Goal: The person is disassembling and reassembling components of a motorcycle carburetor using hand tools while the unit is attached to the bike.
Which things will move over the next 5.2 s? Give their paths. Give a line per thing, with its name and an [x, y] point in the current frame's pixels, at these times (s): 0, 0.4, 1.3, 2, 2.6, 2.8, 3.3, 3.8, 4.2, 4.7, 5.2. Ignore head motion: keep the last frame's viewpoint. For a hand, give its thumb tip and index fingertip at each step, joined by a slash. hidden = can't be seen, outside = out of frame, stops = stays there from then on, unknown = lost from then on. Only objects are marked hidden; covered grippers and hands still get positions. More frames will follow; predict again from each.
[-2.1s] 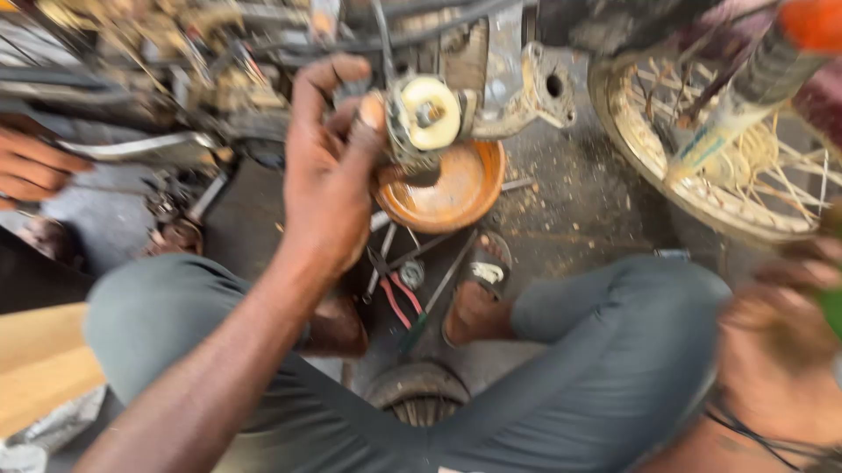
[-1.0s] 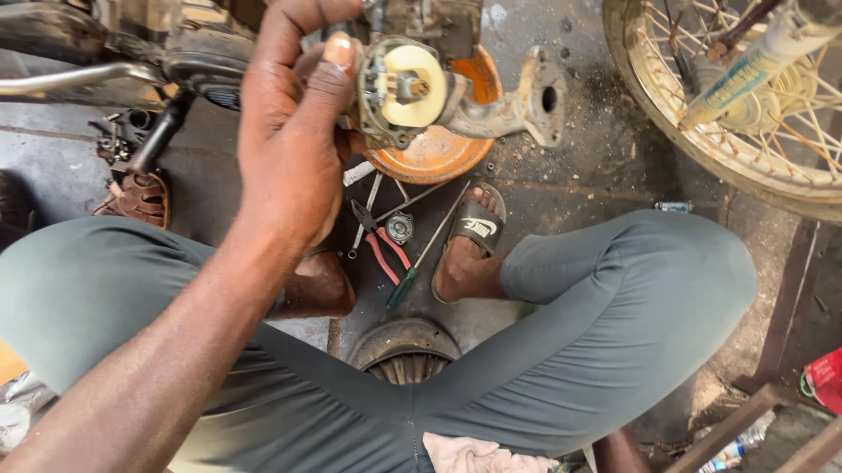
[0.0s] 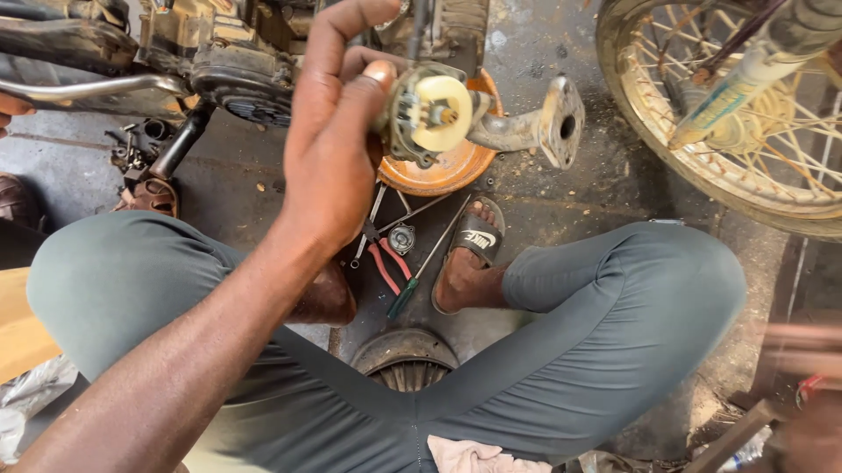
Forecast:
carburetor body with intake pipe: [432, 114] [400, 85] [386, 81] [378, 67] [381, 73] [375, 69] [402, 85] [414, 85] [403, 93] [398, 96] [397, 96]
round metal float bowl: [401, 239] hidden hidden [353, 254] [446, 253] [552, 230] outside outside outside [321, 4] [322, 16]
left hand: [381, 80]/[389, 23] [328, 55]/[340, 2] [327, 52]/outside [305, 45]/outside [308, 49]/outside [309, 44]/outside [348, 59]/[347, 6] [369, 61]/[375, 12] [365, 64]/[372, 12] [366, 64]/[372, 10] [368, 67]/[375, 5]

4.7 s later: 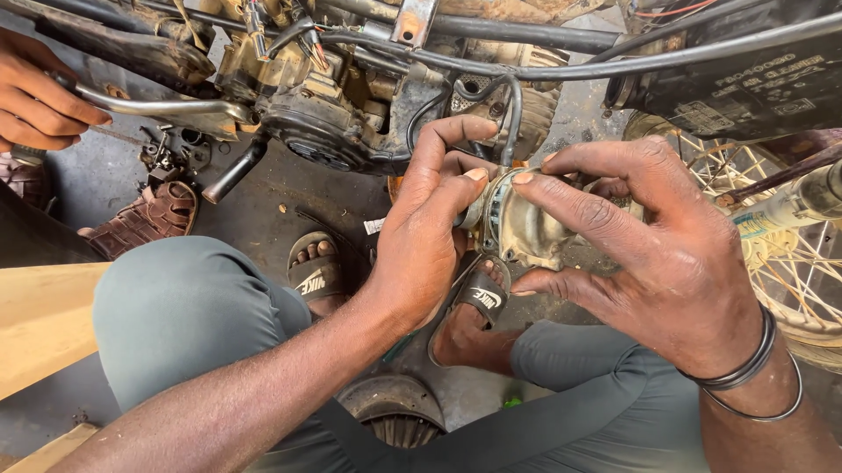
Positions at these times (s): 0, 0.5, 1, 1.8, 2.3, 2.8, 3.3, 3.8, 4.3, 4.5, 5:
carburetor body with intake pipe: [497, 215] [497, 217] [496, 219] [502, 213] [516, 211] [534, 216] [528, 249] [516, 238] stops
round metal float bowl: [533, 221] [526, 223] [525, 224] [534, 224] [532, 215] [537, 220] [530, 258] [525, 248] stops
left hand: [474, 183]/[488, 132] [477, 186]/[493, 131] [478, 190]/[497, 131] [535, 221]/[508, 134] [535, 234]/[489, 124] [539, 239]/[504, 119] [552, 265]/[550, 214] [529, 250]/[511, 215] [529, 260]/[509, 213] stops
right hand: [519, 298]/[519, 187] [517, 296]/[514, 186] [526, 295]/[524, 187] [531, 295]/[540, 183] [582, 306]/[646, 135] [618, 255]/[637, 172] [613, 268]/[602, 221] [547, 313]/[575, 210] [544, 306]/[566, 219] stops

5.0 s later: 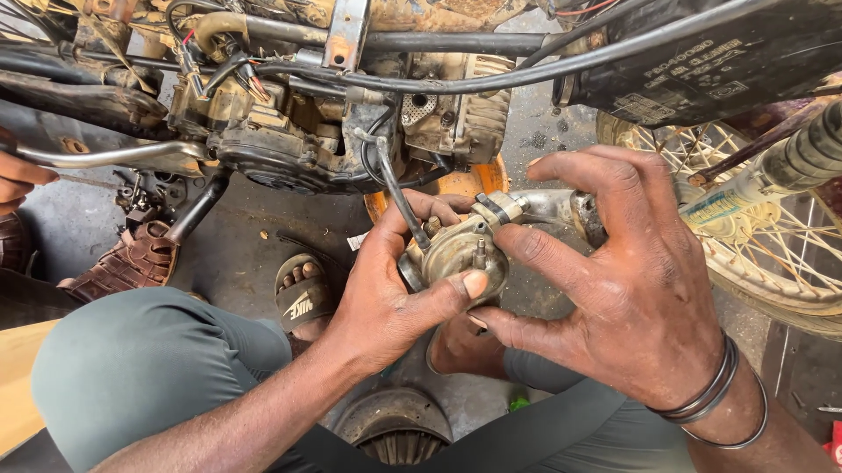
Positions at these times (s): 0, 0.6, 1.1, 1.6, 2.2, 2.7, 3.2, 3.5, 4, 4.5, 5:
carburetor body with intake pipe: [460, 256] [458, 254] [459, 249] [441, 234] [454, 238] [427, 231] [435, 224] [440, 242] [454, 236] [458, 234] [452, 242]
round metal float bowl: [467, 264] [467, 262] [464, 257] [444, 240] [460, 244] [434, 236] [439, 231] [442, 248] [456, 246] [462, 244] [456, 250]
small metal screw: hidden hidden hidden hidden hidden hidden hidden [465, 362] [517, 188] [509, 181] [483, 204]
left hand: [477, 281]/[456, 226] [489, 299]/[456, 222] [490, 289]/[457, 227] [465, 269]/[428, 210] [483, 271]/[441, 219] [461, 263]/[417, 203] [460, 257]/[420, 205] [466, 270]/[426, 208] [481, 272]/[445, 211] [484, 275]/[454, 212] [481, 275]/[449, 218]
right hand: [495, 321]/[508, 239] [500, 313]/[510, 240] [508, 311]/[511, 236] [538, 307]/[572, 210] [392, 339]/[399, 329] [357, 254]/[378, 253] [373, 226]/[422, 224] [479, 373]/[484, 360] [541, 205]/[543, 176] [524, 197]/[517, 160] [512, 218]/[493, 188]

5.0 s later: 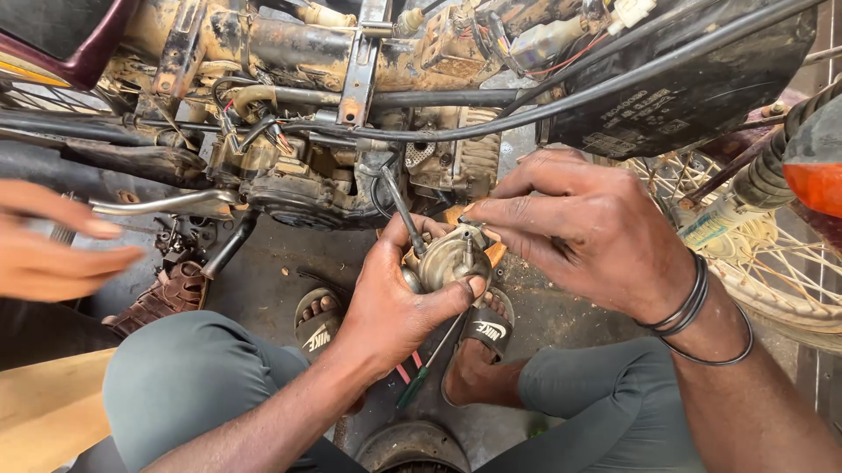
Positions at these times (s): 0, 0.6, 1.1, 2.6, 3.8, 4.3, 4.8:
carburetor body with intake pipe: [451, 259] [449, 260] [451, 261] [443, 252] [410, 225] [408, 231] [406, 249]
round metal float bowl: [455, 265] [453, 265] [455, 266] [446, 256] [419, 228] [417, 234] [412, 254]
left hand: [476, 285]/[448, 239] [473, 285]/[446, 240] [477, 290]/[447, 241] [471, 281]/[435, 238] [434, 261]/[410, 207] [434, 257]/[396, 221] [432, 277]/[399, 230]
right hand: [496, 235]/[477, 211] [489, 248]/[485, 223] [488, 256]/[475, 236] [519, 247]/[492, 237] [395, 352]/[398, 342] [391, 341]/[396, 327] [398, 305]/[407, 290]

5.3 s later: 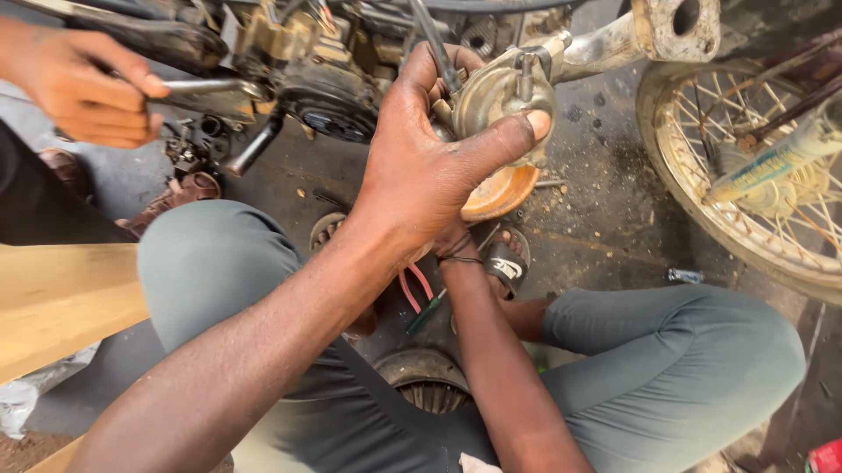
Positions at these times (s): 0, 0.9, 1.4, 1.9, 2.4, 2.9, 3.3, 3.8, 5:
carburetor body with intake pipe: [500, 100] [484, 91] [475, 87] [466, 86] [464, 81] [437, 83] [495, 58] [477, 43] [509, 117]
round metal float bowl: [507, 105] [490, 97] [482, 94] [471, 92] [469, 87] [445, 87] [501, 64] [480, 52] [512, 123]
long green-handled screwdriver: [432, 306] [432, 306] [432, 306] [432, 306] [432, 306] [432, 306] [439, 289] [442, 281] outside
small metal screw: hidden [489, 167] [495, 152] [484, 151] [476, 144] hidden hidden hidden hidden
left hand: [531, 127]/[488, 77] [515, 109]/[469, 67] [513, 103]/[461, 67] [500, 102]/[447, 69] [496, 96]/[446, 67] [472, 93]/[429, 65] [514, 73]/[461, 31] [493, 55]/[449, 21] [532, 132]/[512, 101]
right hand: [424, 169]/[412, 141] [500, 183]/[505, 163] [497, 161]/[506, 150] [488, 161]/[495, 148] [483, 156]/[492, 143] [486, 202]/[478, 217] [454, 285]/[459, 270] [459, 256]/[458, 256] outside

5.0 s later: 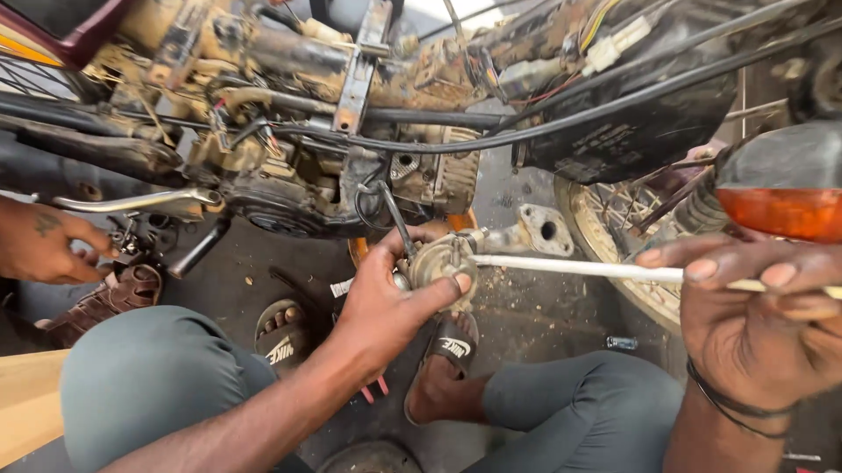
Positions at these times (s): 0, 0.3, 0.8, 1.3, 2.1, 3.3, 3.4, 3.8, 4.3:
long green-handled screwdriver: [658, 273] [633, 276] [618, 279] [609, 280] [535, 152] outside outside [832, 185] [838, 182]
right hand: [792, 298]/[762, 288] [788, 302]/[747, 283] [800, 324]/[727, 303] [775, 308]/[708, 304] [593, 185]/[592, 167] [569, 218]/[572, 204] [569, 218]/[572, 205] [549, 227]/[543, 196] [559, 223]/[544, 196]

